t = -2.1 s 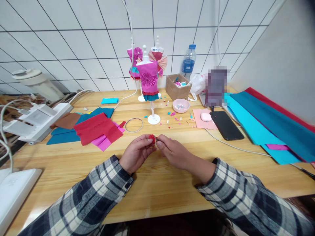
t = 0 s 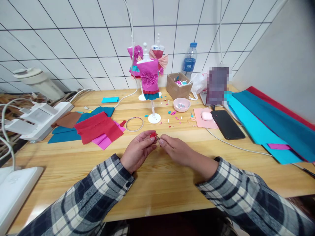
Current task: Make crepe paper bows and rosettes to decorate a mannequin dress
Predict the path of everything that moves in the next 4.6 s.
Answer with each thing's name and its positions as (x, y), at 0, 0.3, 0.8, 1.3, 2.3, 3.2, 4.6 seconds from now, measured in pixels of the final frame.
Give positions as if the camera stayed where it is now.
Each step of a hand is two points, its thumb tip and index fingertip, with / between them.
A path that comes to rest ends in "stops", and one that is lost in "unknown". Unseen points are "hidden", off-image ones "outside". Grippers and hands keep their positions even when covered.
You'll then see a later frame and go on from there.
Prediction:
small red crepe paper rosette: (154, 136) (153, 138) (155, 139) (155, 142) (152, 137) (155, 140) (157, 143)
black thread snips: (159, 138) (160, 139) (161, 140) (160, 140) (159, 141) (161, 140) (170, 139)
left hand: (155, 138)/(154, 132) (155, 139)/(151, 127) (157, 142)/(152, 126) (158, 143)/(153, 126) (154, 139)/(148, 126) (157, 141)/(150, 127) (160, 146)/(154, 127)
right hand: (159, 142)/(161, 148) (160, 141)/(164, 149) (160, 141)/(164, 148) (160, 141)/(165, 148) (161, 141)/(165, 149) (160, 141)/(163, 149) (157, 146)/(158, 140)

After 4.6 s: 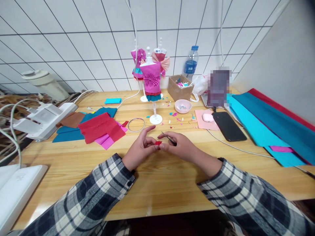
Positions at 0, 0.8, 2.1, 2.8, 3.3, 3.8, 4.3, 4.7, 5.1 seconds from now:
small red crepe paper rosette: (158, 143) (163, 140) (156, 135) (157, 137) (157, 137) (157, 138) (158, 140) stops
black thread snips: (171, 140) (173, 136) (166, 150) (165, 147) (164, 146) (163, 140) (163, 143) stops
left hand: (161, 146)/(155, 127) (163, 147)/(161, 133) (158, 139)/(157, 140) (160, 140)/(159, 141) (160, 140)/(158, 141) (159, 141)/(158, 141) (160, 142)/(159, 144) stops
right hand: (159, 146)/(159, 140) (164, 140)/(166, 141) (161, 138)/(161, 148) (162, 137)/(164, 147) (162, 136)/(165, 147) (163, 137)/(167, 146) (162, 140)/(167, 149) stops

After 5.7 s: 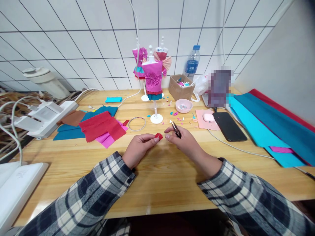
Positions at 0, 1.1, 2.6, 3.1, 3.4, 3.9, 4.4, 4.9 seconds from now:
small red crepe paper rosette: (159, 136) (161, 142) (156, 135) stops
black thread snips: (176, 129) (173, 133) (163, 145) (163, 145) (163, 144) (163, 142) (163, 142) (163, 138)
left hand: (161, 140)/(162, 139) (164, 142)/(162, 144) (157, 135)/(157, 137) stops
right hand: (165, 135)/(167, 133) (163, 139)/(169, 138) (159, 144)/(162, 148) (158, 144)/(161, 147) (159, 143)/(162, 147) (159, 143)/(162, 147) (160, 142)/(163, 146) (162, 139)/(164, 143)

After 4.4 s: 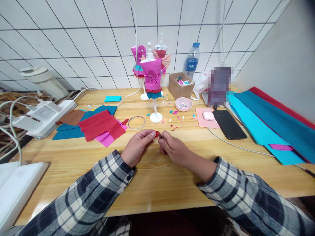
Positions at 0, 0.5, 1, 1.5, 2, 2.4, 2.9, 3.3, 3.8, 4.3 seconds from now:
black thread snips: (162, 140) (163, 136) (162, 145) (159, 146) (159, 145) (160, 146) (160, 146) (160, 146) (171, 134) (167, 133)
right hand: (159, 141)/(162, 145) (162, 138)/(163, 141) (158, 141)/(160, 145) (155, 142)/(156, 146) (154, 142)/(156, 146) (155, 142)/(156, 145) (155, 142)/(157, 145) (156, 142)/(156, 144) (168, 137)/(171, 135) (161, 137)/(162, 137)

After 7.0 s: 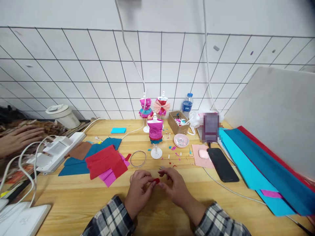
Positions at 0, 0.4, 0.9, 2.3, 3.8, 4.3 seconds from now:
small red crepe paper rosette: (157, 180) (158, 181) (157, 182) (157, 132) (155, 130) (158, 138)
left hand: (155, 181)/(156, 182) (156, 183)/(158, 183) (154, 183)/(158, 183) (158, 150)/(161, 151) (159, 151)/(161, 156) (157, 147)/(160, 148)
right hand: (161, 182)/(160, 174) (160, 180)/(159, 175) (159, 182)/(159, 181) (161, 135)/(160, 136) (163, 139)/(162, 138) (173, 151)/(171, 145)

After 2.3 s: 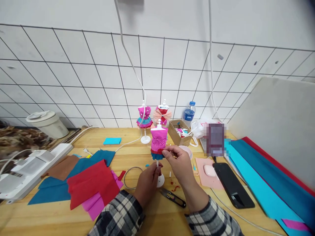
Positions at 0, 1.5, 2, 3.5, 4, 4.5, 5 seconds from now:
black thread snips: (173, 197) (173, 197) (173, 197) (185, 183) (186, 185) (183, 189) (172, 202)
small red crepe paper strip: (122, 175) (122, 175) (122, 175) (122, 175) (122, 175) (136, 188) (155, 205)
left hand: (159, 168)/(162, 169) (160, 169)/(162, 174) (158, 163)/(160, 164) (113, 183)/(113, 172) (102, 186)/(106, 174) unknown
right hand: (164, 151)/(163, 152) (167, 157)/(165, 155) (178, 172)/(176, 164) (182, 186)/(181, 174) (189, 188)/(180, 177) (181, 191)/(177, 184) (159, 212)/(160, 204)

